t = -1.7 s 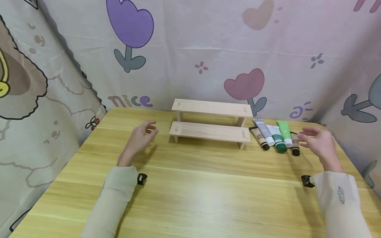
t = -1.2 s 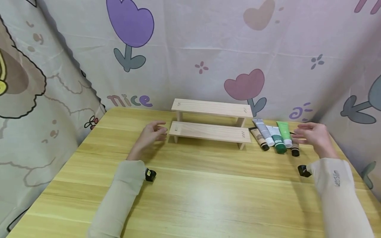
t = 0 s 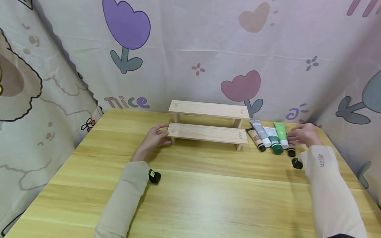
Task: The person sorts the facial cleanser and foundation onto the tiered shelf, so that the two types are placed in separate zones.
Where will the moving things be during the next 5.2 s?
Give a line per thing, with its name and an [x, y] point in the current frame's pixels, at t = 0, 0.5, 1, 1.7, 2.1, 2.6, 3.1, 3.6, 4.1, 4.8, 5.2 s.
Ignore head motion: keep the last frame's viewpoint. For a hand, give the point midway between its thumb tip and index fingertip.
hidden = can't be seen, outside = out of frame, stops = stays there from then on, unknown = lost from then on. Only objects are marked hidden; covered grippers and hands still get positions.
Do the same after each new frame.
light green cleanser tube: [281, 134] [280, 134] [280, 133] [285, 122] [284, 118] [280, 112] [274, 105] [264, 98] [247, 94] [228, 90] [219, 89]
beige foundation tube with black cap: [292, 147] [292, 147] [291, 152] [293, 151] [300, 152] stops
right hand: [289, 134] [285, 134] [284, 131] [288, 120] [288, 116] [284, 110] [277, 103] [266, 97] [249, 94] [227, 93] [218, 92]

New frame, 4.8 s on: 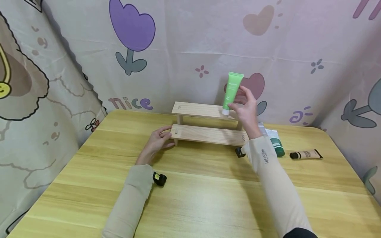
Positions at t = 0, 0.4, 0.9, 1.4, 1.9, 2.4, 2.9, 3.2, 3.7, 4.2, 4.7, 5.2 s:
light green cleanser tube: [232, 92] [223, 91] [210, 90] [199, 90] [190, 90] stops
right hand: [231, 95] [222, 93] [208, 93] [197, 94] [188, 94] [188, 94] [199, 92] [208, 90] [224, 91] [240, 93] [251, 99] [262, 107]

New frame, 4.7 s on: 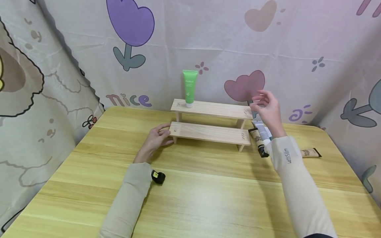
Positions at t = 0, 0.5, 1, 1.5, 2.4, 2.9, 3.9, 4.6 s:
white and dark green cleanser tube: [276, 141] [276, 141] [276, 141] [276, 141] [276, 141] [274, 140] [277, 123] [274, 110]
right hand: [252, 97] [262, 105] [273, 114] [277, 124] [277, 135] [276, 135] [279, 120] [276, 108]

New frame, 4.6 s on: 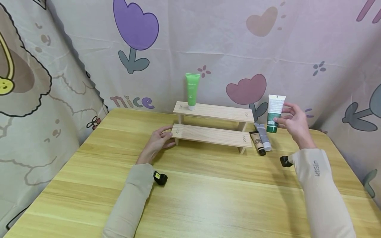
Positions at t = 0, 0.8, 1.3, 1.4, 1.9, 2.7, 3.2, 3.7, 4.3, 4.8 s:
white and dark green cleanser tube: [274, 113] [264, 97] [251, 92] [249, 92] [236, 93] [222, 95] [215, 95] stops
right hand: [277, 111] [267, 95] [254, 91] [251, 91] [237, 92] [222, 95] [214, 95] [213, 95] [218, 95] [232, 98]

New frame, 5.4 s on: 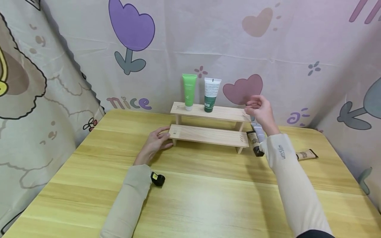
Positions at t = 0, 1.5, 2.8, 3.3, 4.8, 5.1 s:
lavender-grey cleanser tube: [258, 132] [258, 132] [260, 135] [262, 133] [265, 118] [265, 112]
right hand: [246, 102] [266, 126] [260, 133] [263, 130] [267, 117] [267, 112]

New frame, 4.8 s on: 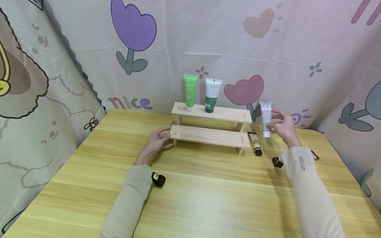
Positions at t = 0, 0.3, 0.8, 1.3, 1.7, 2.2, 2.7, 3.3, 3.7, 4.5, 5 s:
lavender-grey cleanser tube: [266, 118] [266, 113] [266, 107] [266, 103] [264, 100] [256, 98] [245, 97] [236, 96] stops
right hand: [268, 117] [268, 113] [269, 107] [269, 102] [265, 100] [256, 98] [246, 97] [236, 97] [236, 99] [258, 108] [260, 120]

